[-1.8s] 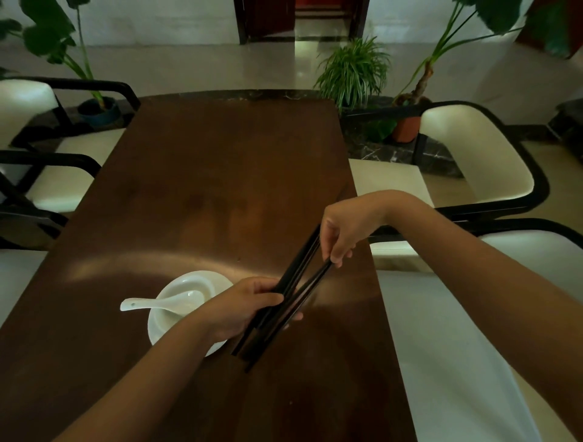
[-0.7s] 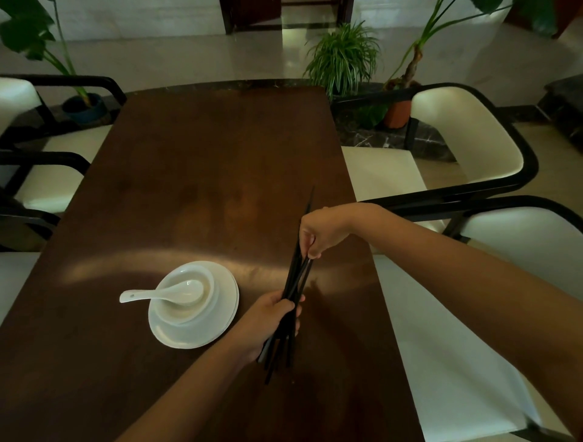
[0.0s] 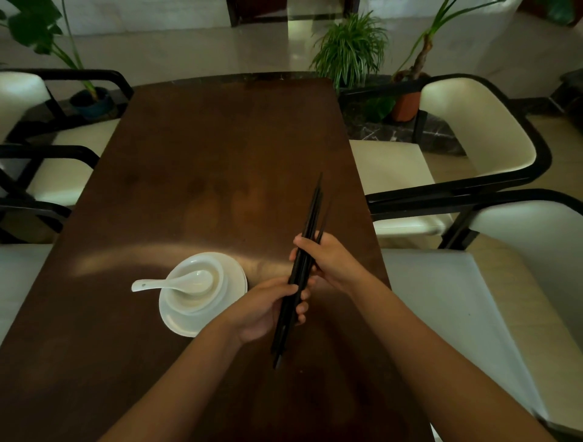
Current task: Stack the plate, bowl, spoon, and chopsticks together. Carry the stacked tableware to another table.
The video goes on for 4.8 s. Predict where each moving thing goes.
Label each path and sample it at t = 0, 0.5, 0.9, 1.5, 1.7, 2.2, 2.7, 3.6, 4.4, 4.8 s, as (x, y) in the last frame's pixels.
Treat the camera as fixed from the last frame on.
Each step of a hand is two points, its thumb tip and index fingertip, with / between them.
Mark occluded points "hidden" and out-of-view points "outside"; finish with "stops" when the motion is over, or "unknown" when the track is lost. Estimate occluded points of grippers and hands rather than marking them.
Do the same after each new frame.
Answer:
bundle of black chopsticks: (300, 272) (318, 194) (298, 215) (292, 241) (263, 285) (230, 303) (230, 304) (233, 300) (237, 305) (266, 333)
white ceramic spoons: (177, 284) (177, 284) (177, 284) (177, 284) (177, 284) (177, 284) (177, 284) (177, 284) (184, 286) (212, 303)
small white bowls: (195, 285) (195, 285) (195, 285) (195, 285) (195, 285) (195, 285) (195, 285) (195, 285) (203, 288) (232, 308)
round white plates: (203, 295) (203, 295) (203, 295) (203, 295) (203, 295) (203, 295) (203, 295) (203, 295) (205, 297) (233, 318)
left hand: (302, 284)/(318, 281) (260, 269)/(290, 261) (271, 268)/(286, 257) (251, 304)/(268, 304) (224, 344)/(238, 337) (197, 354)/(209, 348) (194, 352)/(208, 347) (129, 307)/(129, 293) (173, 290)/(178, 287) (200, 301)/(205, 298)
right hand: (295, 235)/(291, 244) (293, 195)/(285, 215) (267, 207)/(263, 213) (287, 193)/(286, 206) (268, 240)/(267, 251) (236, 266)/(240, 267) (240, 259)/(240, 265) (239, 297)/(251, 282) (241, 304)/(248, 293) (271, 330)/(278, 318)

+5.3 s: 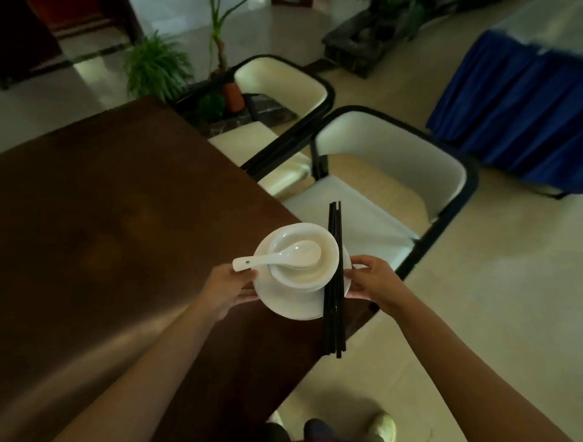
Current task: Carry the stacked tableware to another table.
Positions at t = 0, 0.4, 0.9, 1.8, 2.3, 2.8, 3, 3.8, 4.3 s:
bundle of black chopsticks: (335, 278) (512, 277) outside outside outside outside outside outside outside
white ceramic spoons: (280, 257) (466, 240) outside outside outside outside outside outside outside
small white bowls: (303, 257) (490, 245) outside outside outside outside outside outside outside
round white plates: (302, 272) (485, 265) outside outside outside outside outside outside outside
left hand: (261, 273)/(264, 265) (430, 254)/(434, 245) outside outside outside outside outside outside outside
right hand: (347, 273)/(345, 263) (547, 271)/(537, 262) outside outside outside outside outside outside outside

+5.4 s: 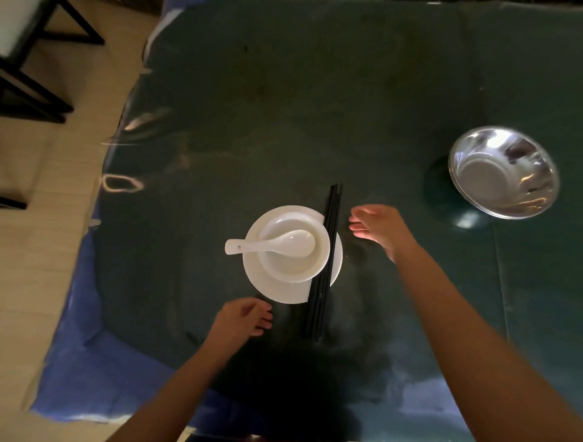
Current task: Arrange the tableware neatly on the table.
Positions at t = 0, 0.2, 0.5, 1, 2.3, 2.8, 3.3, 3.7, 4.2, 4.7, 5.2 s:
bundle of black chopsticks: (325, 261) (325, 261) (325, 264) (336, 236) (192, 170) (187, 165) stops
left hand: (262, 303)/(273, 308) (289, 305)/(300, 311) (308, 316)/(325, 316) (296, 301)/(319, 301) (184, 216)/(171, 205) (183, 218)/(175, 193) (177, 225)/(183, 200) (180, 213)/(186, 196) (185, 217)/(186, 192) (214, 226)/(224, 212) (243, 259)/(251, 240)
right hand: (352, 213)/(347, 215) (337, 205)/(333, 209) (333, 204)/(329, 201) (354, 150)/(349, 146) (203, 120)/(217, 123) (191, 140)/(196, 117) (193, 147)/(190, 125) (192, 142)/(193, 116) (195, 140)/(197, 117) (285, 207)/(275, 198) (309, 244)/(305, 242)

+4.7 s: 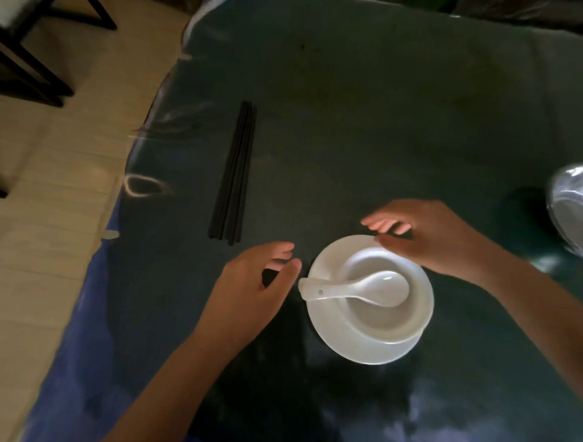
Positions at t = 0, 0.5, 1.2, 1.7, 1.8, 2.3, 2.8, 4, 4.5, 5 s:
white ceramic spoons: (357, 289) (355, 292) (325, 189) (297, 168) (295, 164) stops
small white bowls: (385, 295) (385, 295) (385, 295) (385, 295) (385, 295) (385, 295) (383, 294) (374, 174) stops
left hand: (296, 263)/(298, 241) (320, 304)/(330, 280) (294, 223)/(290, 199) (290, 198)/(283, 195) (291, 196)/(282, 191) (294, 199)/(281, 183) (364, 334)/(367, 262) (349, 206)/(350, 173) (350, 209)/(350, 167) (327, 307)/(319, 262)
right hand: (374, 241)/(361, 227) (397, 289)/(390, 285) (356, 165)/(348, 153) (306, 138)/(297, 136) (302, 135)/(294, 132) (309, 136)/(302, 121) (407, 289)/(410, 247) (403, 184)/(401, 160) (405, 200)/(408, 181) (407, 318)/(412, 281)

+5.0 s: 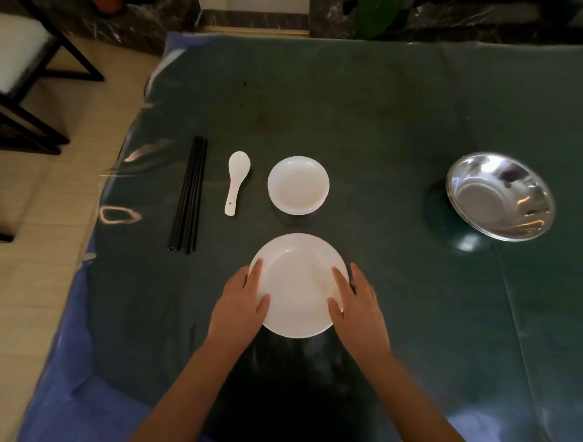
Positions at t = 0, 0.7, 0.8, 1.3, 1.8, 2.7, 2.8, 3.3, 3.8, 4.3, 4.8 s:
round white plates: (299, 285) (311, 284) (334, 274) (386, 212) (384, 208) (381, 201) (380, 196) (383, 192) (385, 185) stops
left hand: (266, 295)/(258, 259) (269, 286)/(270, 269) (291, 277)/(292, 260) (352, 208)/(358, 199) (370, 258)/(374, 229) (361, 238)/(367, 226) (361, 232)/(367, 221) (366, 232)/(374, 209) (270, 192)/(269, 188) (267, 183)/(274, 177) (255, 183)/(251, 174)
right hand: (333, 298)/(337, 267) (358, 291)/(351, 272) (379, 284)/(371, 262) (426, 220)/(418, 204) (404, 255)/(405, 232) (405, 242)/(403, 229) (405, 237)/(403, 225) (400, 234)/(400, 219) (324, 184)/(327, 176) (322, 184)/(316, 178) (319, 167)/(326, 156)

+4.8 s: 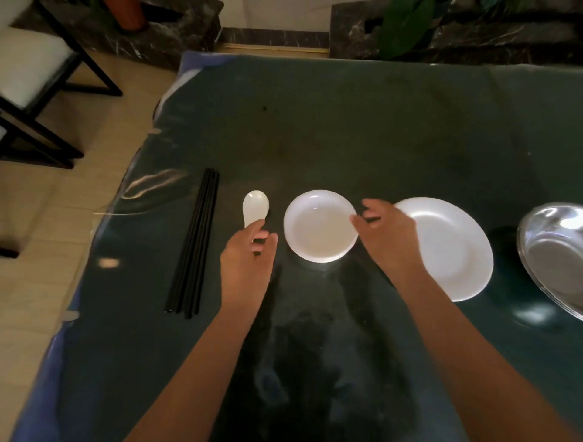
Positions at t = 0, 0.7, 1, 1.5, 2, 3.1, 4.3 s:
bundle of black chopsticks: (197, 242) (197, 242) (197, 242) (195, 244) (202, 238) (204, 236) (204, 230)
left hand: (272, 236)/(268, 222) (239, 276)/(243, 259) (241, 270)/(238, 243) (198, 290)/(178, 260) (192, 313)/(196, 257) (205, 306)/(217, 259) (199, 292)/(207, 251)
right hand: (352, 215)/(360, 201) (259, 190)/(246, 192) (254, 190)/(248, 184) (212, 188)/(189, 189) (221, 184)/(204, 186) (217, 190)/(200, 174) (223, 201)/(209, 185)

